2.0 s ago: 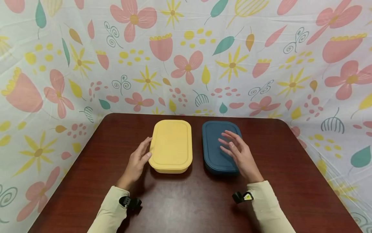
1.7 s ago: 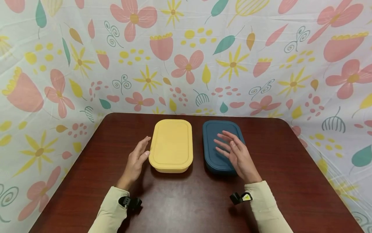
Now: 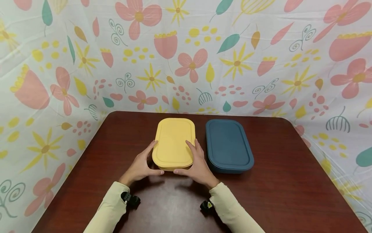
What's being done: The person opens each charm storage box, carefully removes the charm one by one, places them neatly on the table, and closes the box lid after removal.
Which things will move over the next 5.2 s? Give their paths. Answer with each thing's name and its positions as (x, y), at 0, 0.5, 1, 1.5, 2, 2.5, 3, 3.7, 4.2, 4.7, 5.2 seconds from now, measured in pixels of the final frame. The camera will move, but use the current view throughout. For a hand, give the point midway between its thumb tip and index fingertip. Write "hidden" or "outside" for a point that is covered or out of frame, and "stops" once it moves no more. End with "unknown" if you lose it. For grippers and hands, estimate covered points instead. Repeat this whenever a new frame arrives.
yellow box lid: (175, 142) (175, 142) (174, 141) (174, 140) (175, 140) (175, 137) (175, 135) (176, 130) (176, 125) (173, 122) (167, 118)
left hand: (167, 156) (167, 154) (167, 154) (168, 153) (167, 152) (168, 148) (167, 144) (166, 136) (163, 130) (160, 127) (149, 121)
right hand: (186, 154) (189, 155) (189, 153) (189, 152) (189, 151) (191, 147) (192, 143) (195, 135) (196, 130) (197, 126) (192, 118)

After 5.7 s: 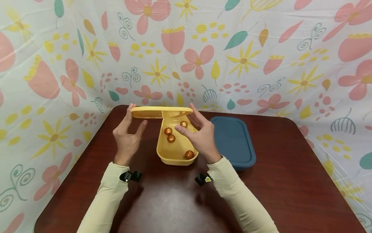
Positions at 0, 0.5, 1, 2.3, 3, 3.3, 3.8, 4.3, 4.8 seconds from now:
yellow box lid: (162, 111) (154, 111) (148, 119) (126, 140) (126, 144) (127, 144) stops
left hand: (145, 113) (141, 112) (134, 111) (121, 127) (121, 129) (122, 128) (125, 123) (145, 121) (166, 128)
right hand: (190, 115) (183, 115) (174, 117) (136, 134) (136, 135) (136, 133) (138, 126) (152, 137) (181, 148)

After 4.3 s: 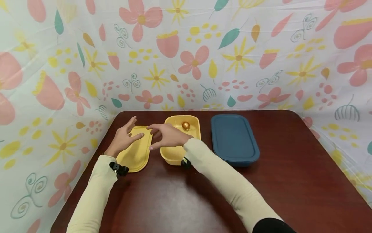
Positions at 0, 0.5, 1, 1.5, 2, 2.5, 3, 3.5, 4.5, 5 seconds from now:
dark blue box lid: (234, 138) (234, 138) (234, 138) (234, 138) (234, 138) (235, 138) (234, 137) (236, 135) (239, 126) (245, 115)
left hand: (146, 124) (166, 129) (199, 135) (226, 142) (233, 151) (231, 149) (231, 148) (231, 144) (232, 132) (230, 125)
right hand: (153, 138) (182, 148) (218, 143) (247, 145) (250, 153) (251, 152) (253, 150) (253, 148) (260, 130) (276, 113)

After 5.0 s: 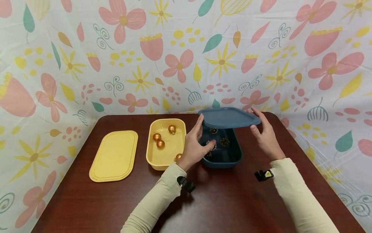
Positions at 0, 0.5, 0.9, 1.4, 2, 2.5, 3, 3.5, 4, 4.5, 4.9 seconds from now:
dark blue box lid: (229, 117) (231, 116) (234, 115) (245, 110) (241, 117) (246, 132) (257, 137) (267, 141) (269, 146) (268, 149) (267, 150)
left hand: (215, 127) (214, 125) (218, 126) (226, 123) (225, 116) (232, 125) (244, 132) (263, 138) (271, 144) stops
right hand: (257, 115) (261, 112) (265, 115) (275, 113) (274, 120) (274, 130) (283, 135) (295, 138) (295, 139) stops

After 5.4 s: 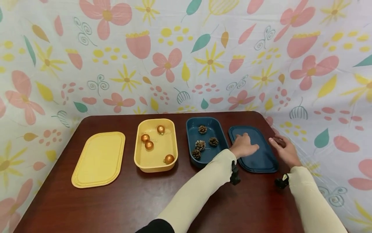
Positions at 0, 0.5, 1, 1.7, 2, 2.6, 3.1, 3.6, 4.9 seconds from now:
gold ball ornament: (169, 159) (169, 159) (169, 159) (169, 159) (169, 159) (169, 159) (169, 159) (169, 159) (157, 143)
left hand: (259, 139) (255, 129) (229, 129) (154, 132) (148, 147) (145, 150) stops
right hand: (280, 137) (269, 132) (260, 126) (221, 126) (199, 126) (166, 126) (158, 140) (168, 156) (161, 142)

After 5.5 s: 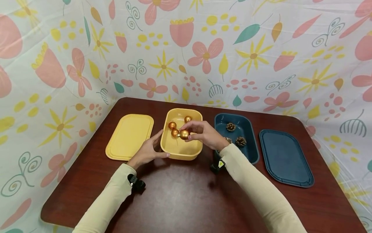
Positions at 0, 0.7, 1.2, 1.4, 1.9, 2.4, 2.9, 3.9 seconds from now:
gold ball ornament: (184, 135) (178, 154) (170, 168) stops
right hand: (189, 134) (181, 155) (176, 169) (177, 169) (176, 168) (175, 167) (177, 168) (183, 124)

